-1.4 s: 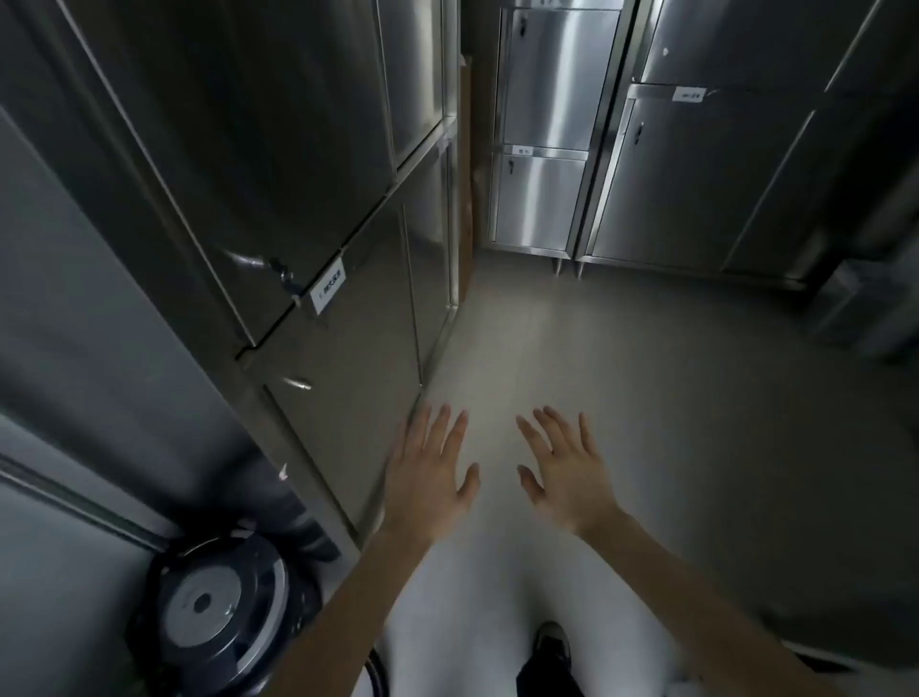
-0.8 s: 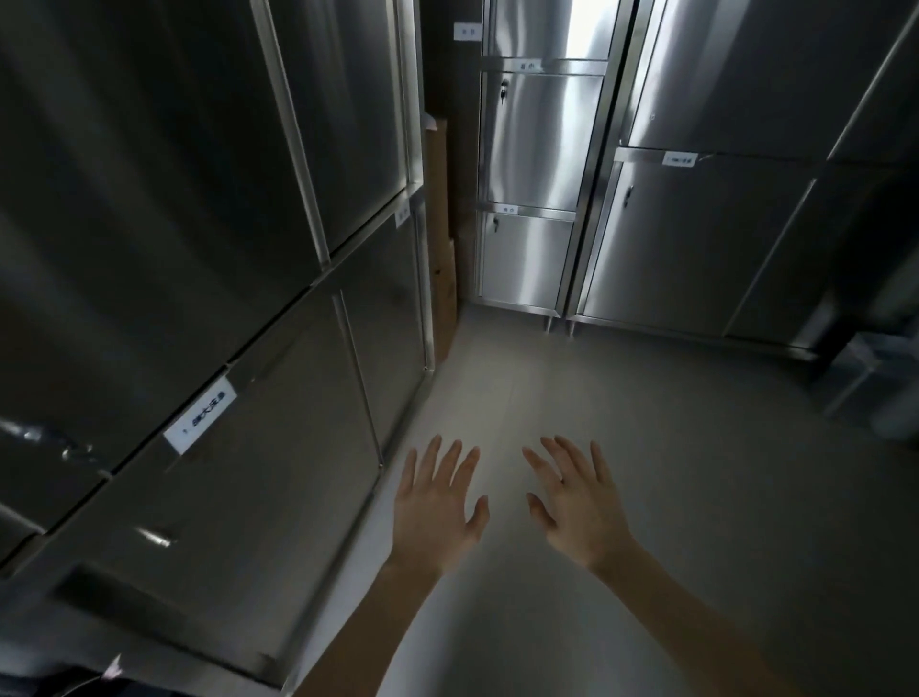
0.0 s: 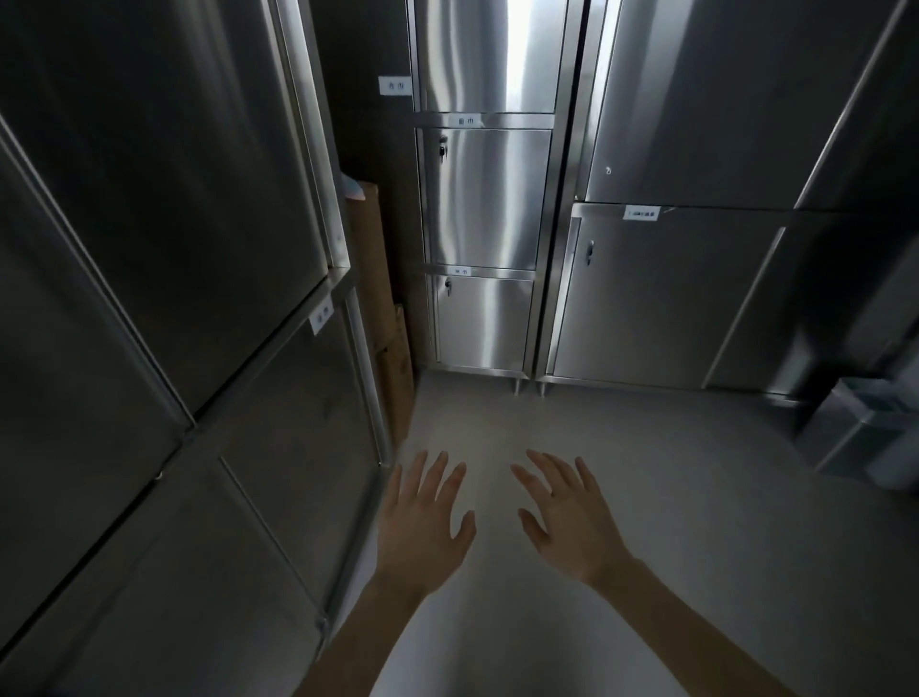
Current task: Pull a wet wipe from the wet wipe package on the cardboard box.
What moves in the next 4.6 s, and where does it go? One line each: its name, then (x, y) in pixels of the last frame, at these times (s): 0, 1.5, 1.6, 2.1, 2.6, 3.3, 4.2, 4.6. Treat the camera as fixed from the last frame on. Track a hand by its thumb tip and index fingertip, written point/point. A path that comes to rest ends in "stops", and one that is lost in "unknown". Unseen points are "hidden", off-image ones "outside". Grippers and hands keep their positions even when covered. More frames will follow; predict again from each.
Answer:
blue wet wipe package: (350, 187) (350, 187) (350, 187) (350, 187) (350, 187) (332, 186) stops
left hand: (468, 532)/(456, 483) (452, 234)/(440, 217) (448, 232)/(436, 216) (424, 195)/(406, 188) (380, 188)/(361, 186) (347, 184)/(326, 191) (351, 171)/(317, 174) (352, 170)/(316, 177)
right hand: (520, 508)/(518, 463) (480, 247)/(470, 229) (472, 241)/(462, 226) (441, 206)/(430, 195) (396, 186)/(383, 178) (331, 181)/(317, 182) (341, 169)/(332, 166) (338, 177)/(335, 177)

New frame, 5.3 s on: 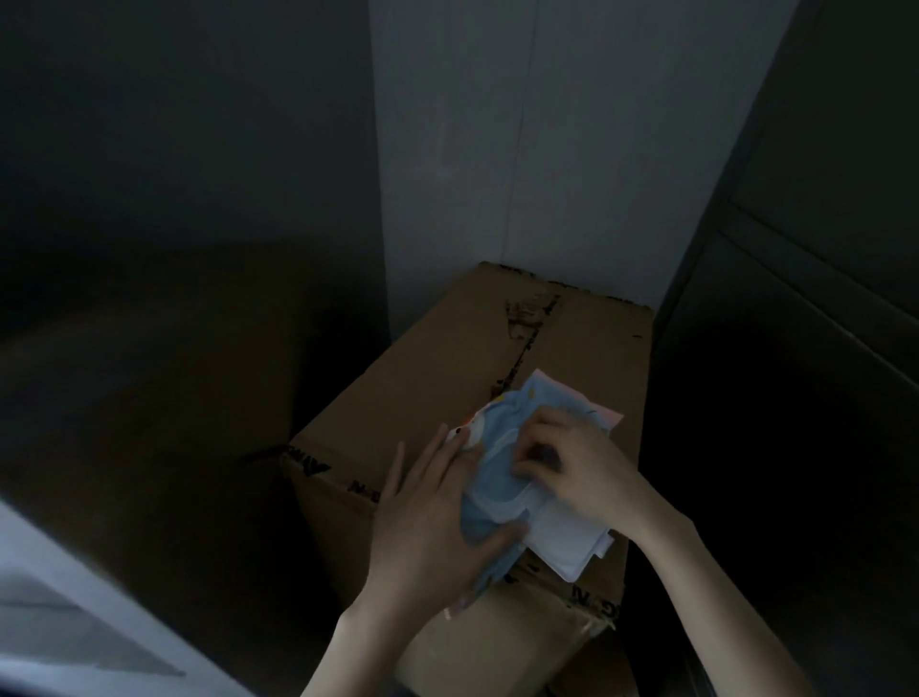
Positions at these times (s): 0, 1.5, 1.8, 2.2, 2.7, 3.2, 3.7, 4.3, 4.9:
white wet wipe: hidden (502, 472) (508, 460) (510, 465) (526, 446) (636, 421) (764, 487) (698, 585) (687, 564)
left hand: (533, 522)/(488, 420) (507, 518)/(485, 492) (510, 519)/(485, 483) (510, 524)/(488, 478) (510, 523)/(487, 469) (510, 528)/(485, 461) (512, 516)/(517, 457) (528, 515)/(523, 443) (505, 477)/(479, 412)
right hand: (511, 462)/(515, 466) (523, 462)/(514, 456) (526, 420)/(522, 434) (524, 457)/(521, 459) (556, 395)/(552, 402) (722, 345)/(719, 328) (917, 386)/outside (742, 492)/(741, 482) (710, 446)/(719, 449)

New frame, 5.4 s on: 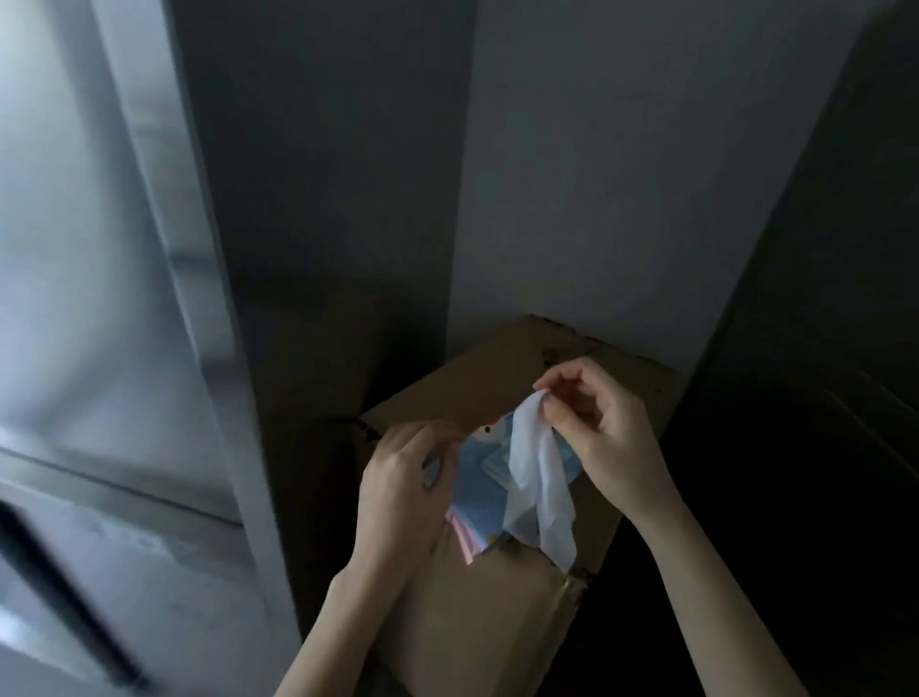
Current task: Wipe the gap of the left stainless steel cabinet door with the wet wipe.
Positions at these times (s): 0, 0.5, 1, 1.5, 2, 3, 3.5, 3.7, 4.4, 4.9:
white wet wipe: (538, 479) (346, 552) outside outside outside outside outside outside outside outside
left hand: (446, 450)/(460, 438) (295, 548)/(292, 550) outside outside outside outside outside outside outside outside
right hand: (539, 400)/(535, 395) (345, 456)/(347, 451) outside outside/(0, 689) outside outside outside outside outside outside

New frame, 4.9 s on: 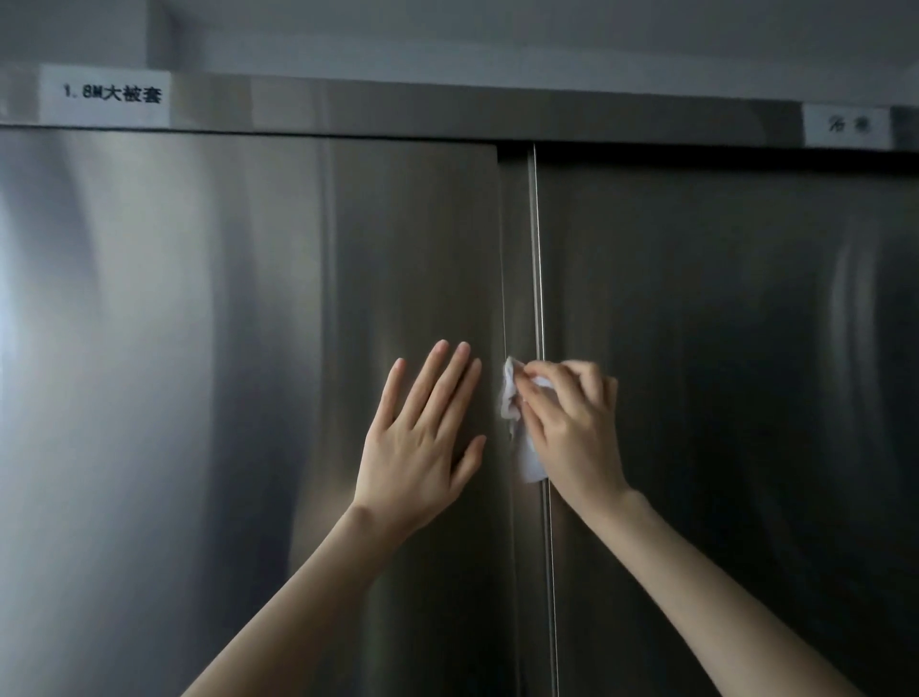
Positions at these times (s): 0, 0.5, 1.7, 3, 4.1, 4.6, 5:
white wet wipe: (523, 415) (518, 388) (517, 295) (516, 223) (542, 216) (546, 357) (519, 374)
left hand: (478, 428)/(467, 358) (475, 427)/(466, 359) (490, 359)/(474, 293) (488, 358)/(474, 292) (506, 280)/(490, 217) (476, 274)/(471, 222) (451, 411)/(441, 350)
right hand: (528, 391)/(520, 363) (527, 360)/(519, 337) (520, 265)/(510, 266) (526, 212)/(518, 189) (553, 221)/(547, 207) (557, 361)/(553, 348) (528, 354)/(519, 359)

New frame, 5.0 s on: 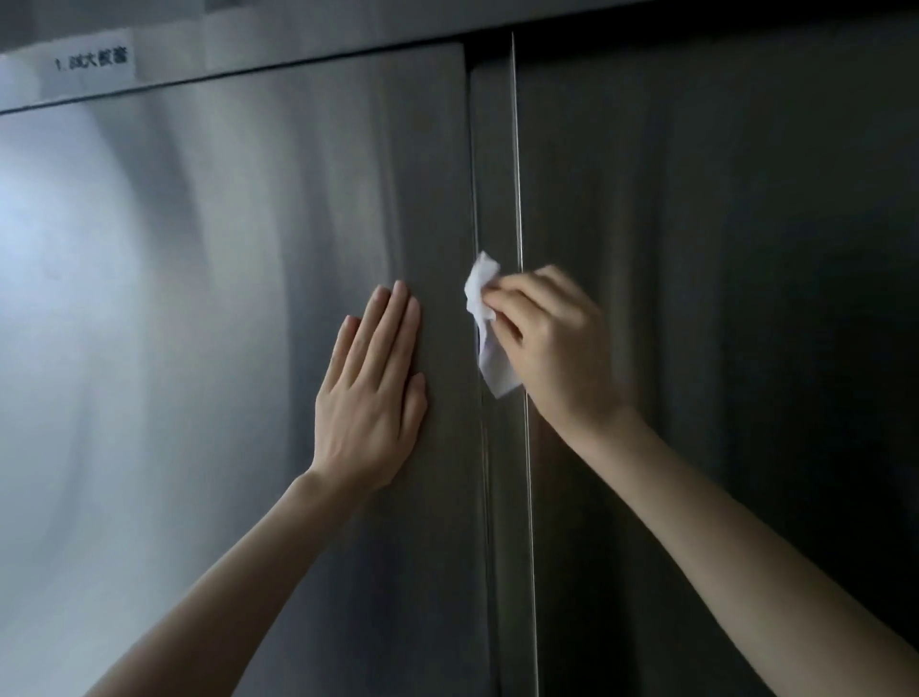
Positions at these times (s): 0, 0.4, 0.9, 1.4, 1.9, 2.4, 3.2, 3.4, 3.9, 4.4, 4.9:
white wet wipe: (490, 323) (490, 327) (499, 470) (547, 482) (510, 484) (509, 637) outside outside outside outside outside
left hand: (415, 365)/(405, 298) (430, 402)/(415, 329) (454, 494)/(446, 423) (453, 494)/(445, 422) (452, 493)/(443, 421) (437, 658)/(442, 591) outside outside outside outside/(468, 670) outside/(476, 678)
right hand: (499, 298)/(491, 305) (502, 300)/(497, 309) (508, 445)/(505, 451) (565, 440)/(555, 440) (527, 464)/(529, 459) (531, 639)/(520, 612) outside outside outside outside outside

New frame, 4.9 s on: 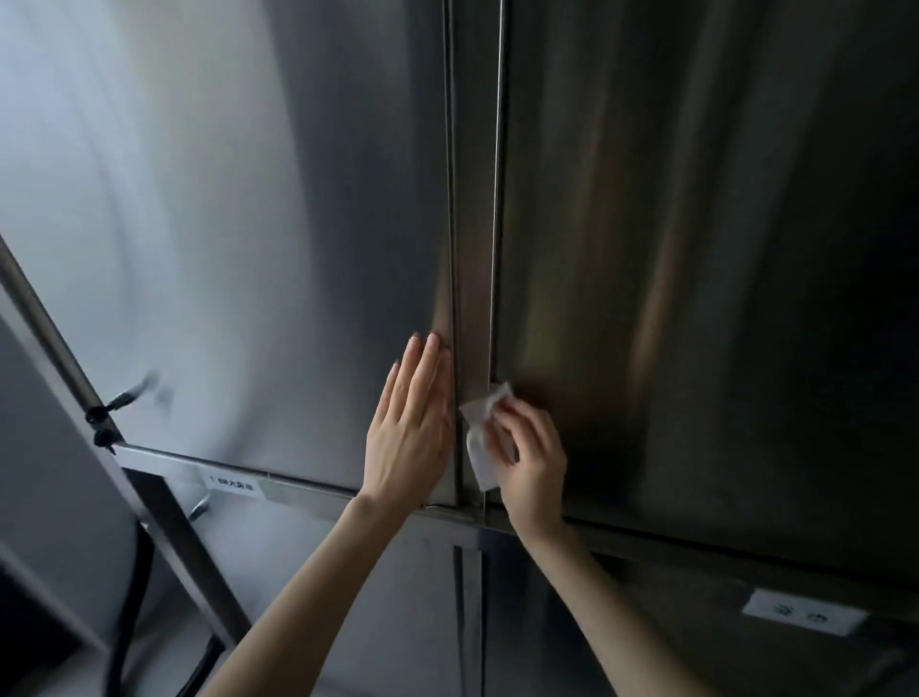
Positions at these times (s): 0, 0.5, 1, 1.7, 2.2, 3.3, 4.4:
white wet wipe: (482, 434) (484, 518) (490, 266) (495, 81) outside (486, 446) outside
left hand: (439, 402)/(441, 349) (433, 469)/(440, 402) (437, 285)/(421, 230) (433, 153)/(431, 75) (447, 83)/outside (427, 420)/(445, 368) (806, 570)/(868, 520)
right hand: (485, 431)/(495, 410) (484, 511)/(490, 494) (497, 249)/(504, 221) (502, 61)/(503, 34) outside (481, 435)/(486, 430) outside

